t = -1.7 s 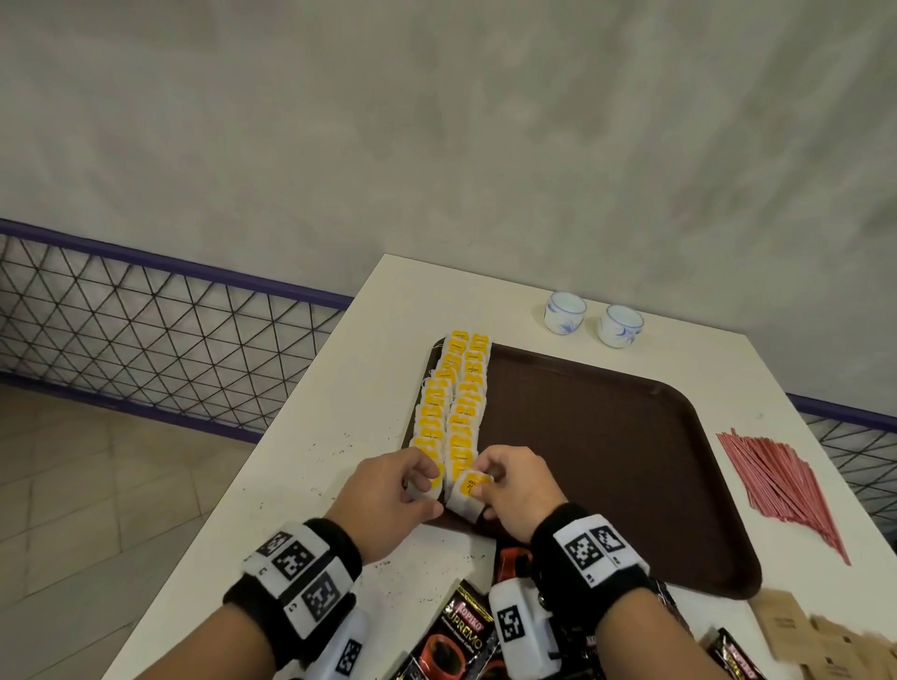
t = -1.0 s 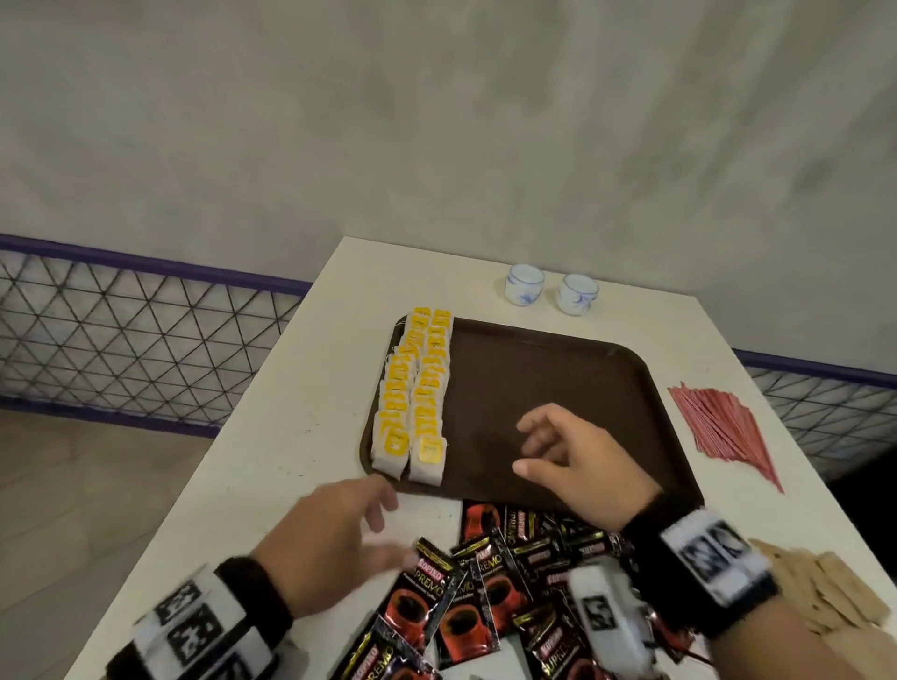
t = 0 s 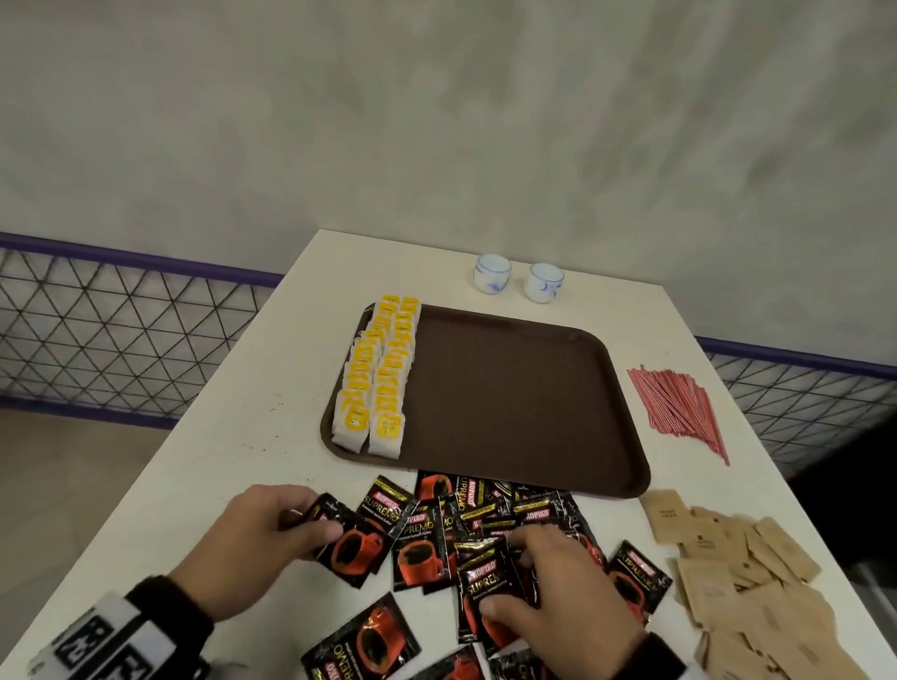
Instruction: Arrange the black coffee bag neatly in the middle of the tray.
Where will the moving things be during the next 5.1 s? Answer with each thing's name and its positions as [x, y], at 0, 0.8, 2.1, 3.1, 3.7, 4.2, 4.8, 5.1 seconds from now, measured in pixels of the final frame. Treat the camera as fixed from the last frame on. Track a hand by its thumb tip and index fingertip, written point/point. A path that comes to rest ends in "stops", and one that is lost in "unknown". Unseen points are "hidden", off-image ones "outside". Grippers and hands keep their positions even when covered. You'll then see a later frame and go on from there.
black coffee sachet: [345, 540] [394, 356] [437, 294] stops
black coffee sachet: [491, 596] [505, 460] [437, 309] [430, 296] stops
black coffee sachet: hidden hidden hidden [499, 460] [454, 333] [441, 332] [435, 339] [432, 339]
black coffee sachet: hidden hidden hidden [378, 507] [352, 382] [423, 319] [438, 312] [433, 318]
left hand: [335, 528]/[316, 548] [388, 355]/[391, 344] [420, 272]/[428, 258] [407, 525]/[374, 473] [367, 377]/[379, 372] [429, 304]/[431, 294] [437, 326]/[431, 306] [437, 301]/[422, 284]
right hand: [474, 584]/[491, 513] [517, 527]/[521, 518] [450, 323]/[457, 311] [493, 487]/[503, 443] [473, 333]/[470, 322] [448, 329]/[451, 320] [439, 350]/[451, 330] [441, 347]/[456, 330]

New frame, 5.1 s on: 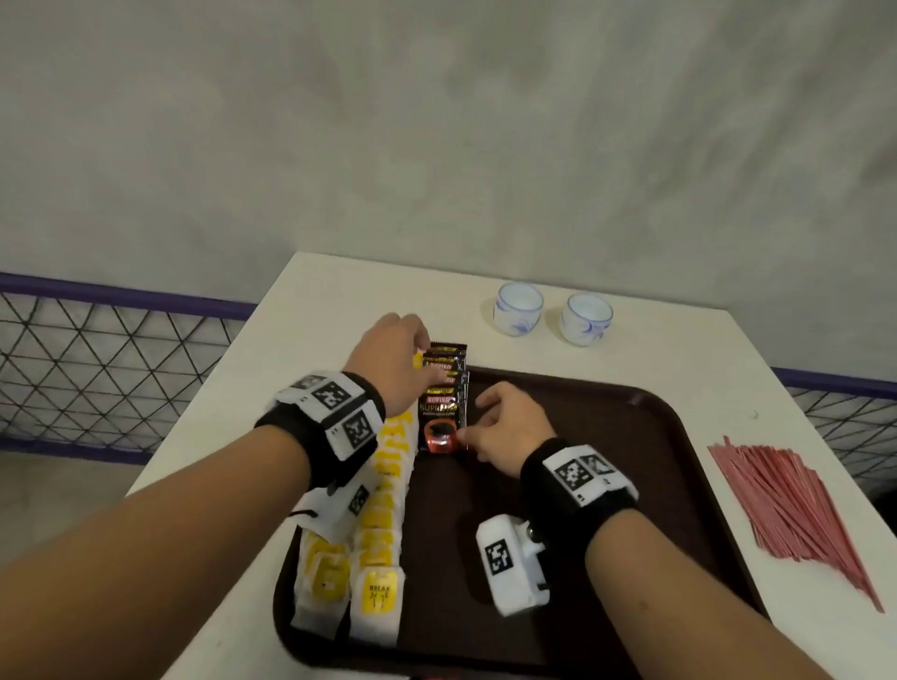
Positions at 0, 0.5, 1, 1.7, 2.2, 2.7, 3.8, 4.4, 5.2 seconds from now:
black coffee sachet: hidden outside outside [416, 502] [437, 416] [441, 427] hidden hidden hidden
black coffee sachet: hidden outside outside [539, 523] [455, 465] [442, 470] [442, 470] hidden hidden
black coffee sachet: hidden hidden hidden hidden hidden hidden outside [447, 455] [432, 462]
black coffee sachet: hidden hidden hidden hidden hidden hidden [572, 672] [449, 524] [430, 517]
left hand: [447, 371]/[427, 346] outside outside [395, 462]/[406, 449] [426, 394]/[441, 398] [433, 431]/[423, 411] [394, 643]/[409, 673] [437, 462]/[442, 432] [425, 424]/[409, 410]
right hand: [455, 434]/[474, 407] outside outside [553, 495]/[569, 474] [465, 444]/[480, 432] [478, 456]/[493, 437] [593, 635]/[591, 640] [471, 518]/[477, 509] [456, 500]/[470, 491]

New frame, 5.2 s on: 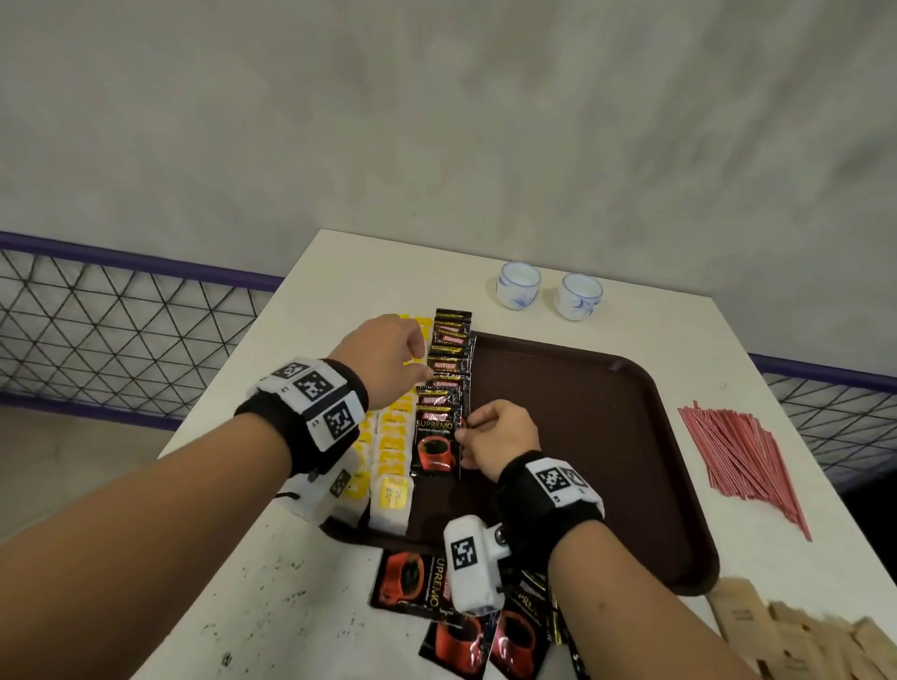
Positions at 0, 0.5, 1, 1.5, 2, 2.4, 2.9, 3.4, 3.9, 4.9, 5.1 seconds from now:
black coffee sachet: [413, 580] [424, 602] [436, 625] [458, 467] [440, 430] [435, 432] hidden hidden hidden hidden hidden
black coffee sachet: [458, 642] [458, 642] outside [534, 523] [444, 484] [433, 483] [436, 558] stops
black coffee sachet: hidden outside outside hidden hidden hidden outside outside [440, 488] [420, 459] [437, 474]
black coffee sachet: [519, 638] [519, 638] [519, 638] [519, 638] [519, 639] [519, 640] [519, 642] [489, 672] [488, 630] [498, 517] [515, 516]
left hand: [435, 365]/[422, 354] outside/[453, 617] [414, 641]/[452, 565] [448, 419]/[448, 425] [420, 408]/[429, 404] [428, 409]/[428, 398] outside [390, 678]/[392, 658] [447, 459]/[438, 438] [401, 465]/[410, 455] [430, 496]/[455, 413]
right hand: [457, 433]/[470, 424] [493, 658]/[520, 606] [470, 624]/[476, 604] [559, 493]/[555, 474] [463, 464]/[467, 444] [450, 455]/[462, 430] [518, 671]/[539, 595] outside/[491, 607] [498, 617]/[486, 608] [506, 497]/[510, 471] [524, 498]/[527, 471]

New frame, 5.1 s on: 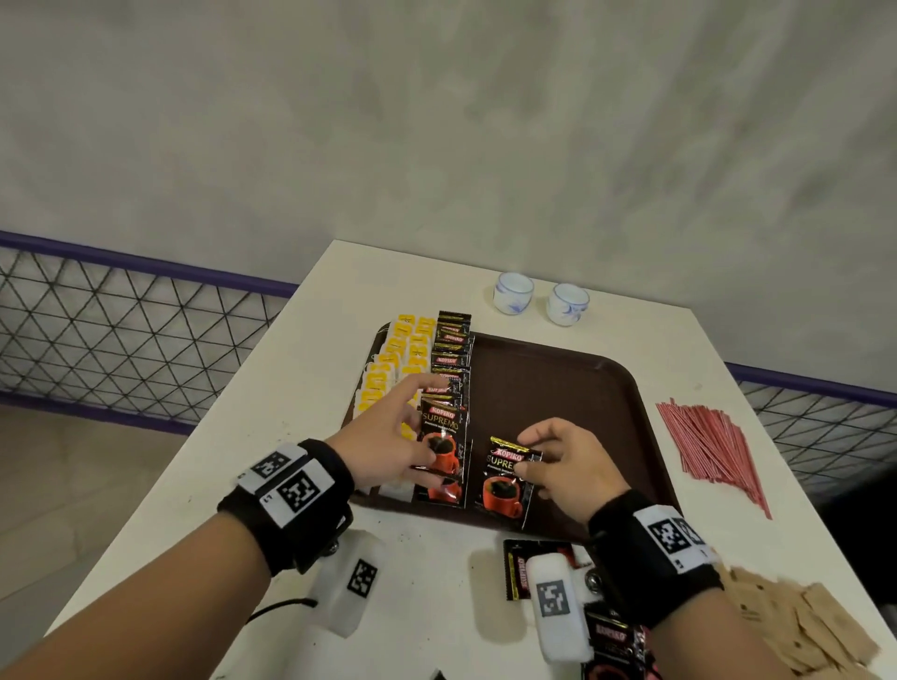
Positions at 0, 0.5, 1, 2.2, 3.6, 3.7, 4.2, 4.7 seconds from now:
black coffee sachet: [442, 439] [460, 466] [444, 457] hidden hidden hidden hidden hidden
black coffee sachet: [507, 480] [508, 473] [477, 456] [442, 473] [438, 479] stops
black coffee sachet: hidden hidden hidden hidden hidden hidden [610, 547] [605, 475]
black coffee sachet: hidden hidden hidden hidden [629, 679] [629, 679] [628, 632] [603, 552]
left hand: [434, 459]/[457, 389] [461, 479]/[450, 462] [448, 492]/[430, 466] [414, 439]/[443, 415] outside outside outside/[576, 660] [606, 516]/[596, 464]
right hand: [515, 468]/[518, 443] [523, 459]/[520, 442] [498, 449]/[496, 429] [438, 479]/[466, 423] outside/[670, 620] [595, 676]/[637, 618] [615, 601]/[625, 585] [616, 485]/[602, 492]

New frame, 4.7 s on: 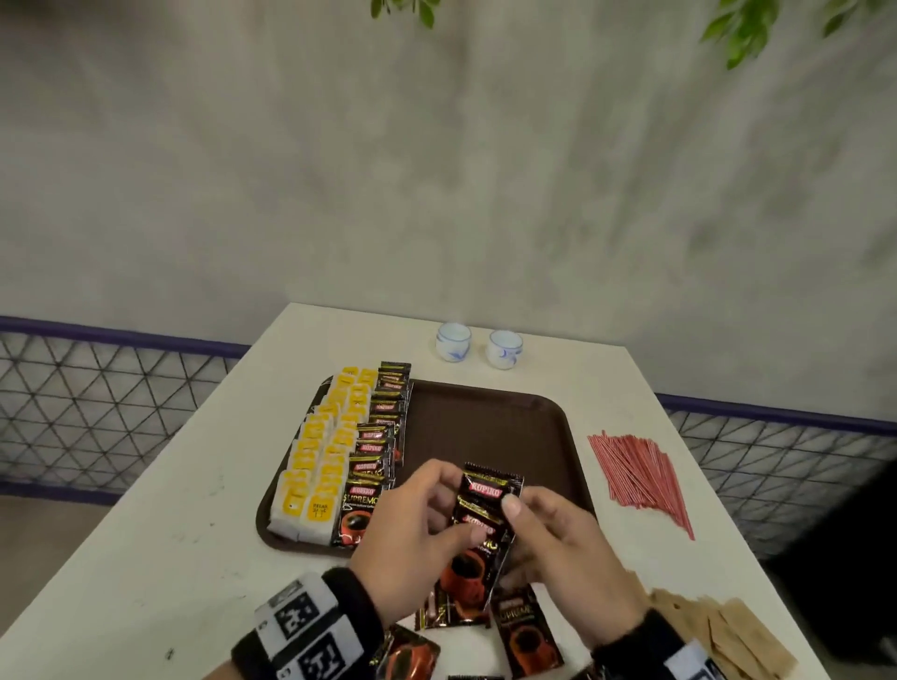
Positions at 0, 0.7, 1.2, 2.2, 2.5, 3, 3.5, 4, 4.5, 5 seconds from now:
black coffee sachet: [488, 494] [463, 382] [430, 388] [424, 368] stops
black coffee sachet: hidden hidden hidden hidden hidden [432, 382] [433, 394] [443, 405] [430, 400] [419, 373]
black coffee sachet: [472, 561] [430, 402] [393, 411] [406, 412] [411, 414] [417, 399] [402, 397] [404, 402] [400, 417] [411, 407]
left hand: [490, 532]/[479, 484] [434, 401]/[433, 393] [398, 415]/[391, 397] [418, 407]/[401, 387] [418, 418]/[408, 393] [417, 392]/[415, 391] [425, 405]/[422, 387] [411, 419]/[408, 424] [411, 424]/[410, 410] [418, 410]/[414, 392]
right hand: [499, 503]/[491, 511] [477, 368]/[476, 379] [437, 375]/[445, 379] [433, 397]/[423, 401] [438, 401]/[427, 403] [442, 385]/[434, 389] [427, 388]/[418, 393] [458, 379]/[453, 382] [446, 389]/[445, 382] [427, 392]/[420, 400]

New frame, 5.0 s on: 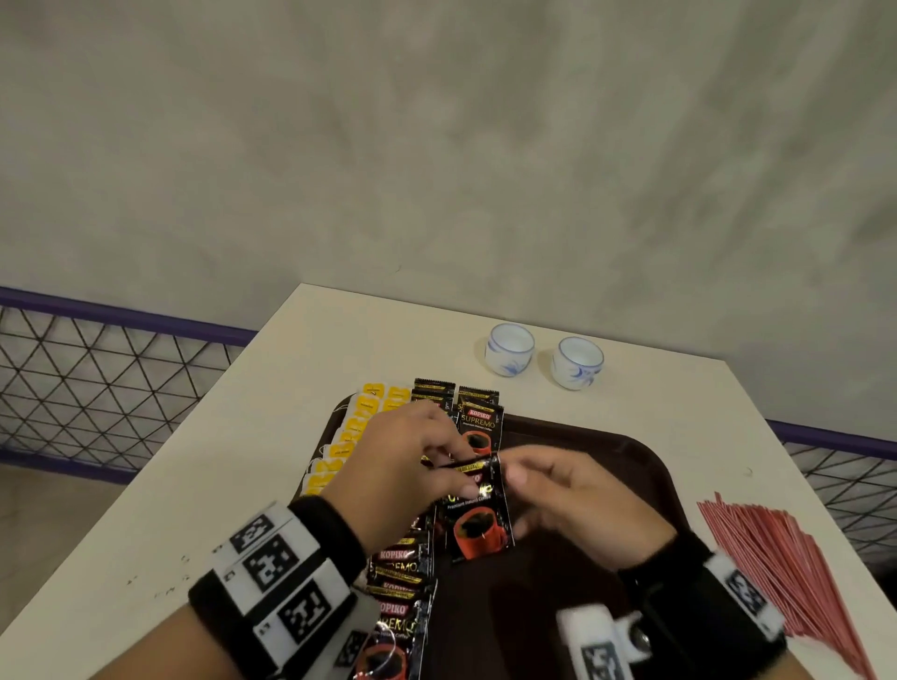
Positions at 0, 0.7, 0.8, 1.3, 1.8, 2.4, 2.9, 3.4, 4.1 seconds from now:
black coffee sachet: [476, 509] [474, 446] [474, 444] [475, 446] [480, 474] [480, 474] [480, 474] hidden hidden
black coffee sachet: hidden hidden hidden hidden outside outside [474, 568] [474, 479] [469, 444]
black coffee sachet: hidden hidden hidden hidden outside outside outside [525, 519] [467, 488]
left hand: [481, 499]/[474, 467] [426, 452]/[421, 456] [426, 452]/[423, 459] [430, 458]/[425, 464] outside outside [438, 524]/[508, 502] [492, 443]/[508, 440] [495, 415]/[497, 400]
right hand: [497, 472]/[480, 472] [481, 450]/[505, 430] [475, 446]/[502, 427] [481, 445]/[502, 429] outside outside outside [542, 529]/[547, 518] [485, 483]/[497, 476]

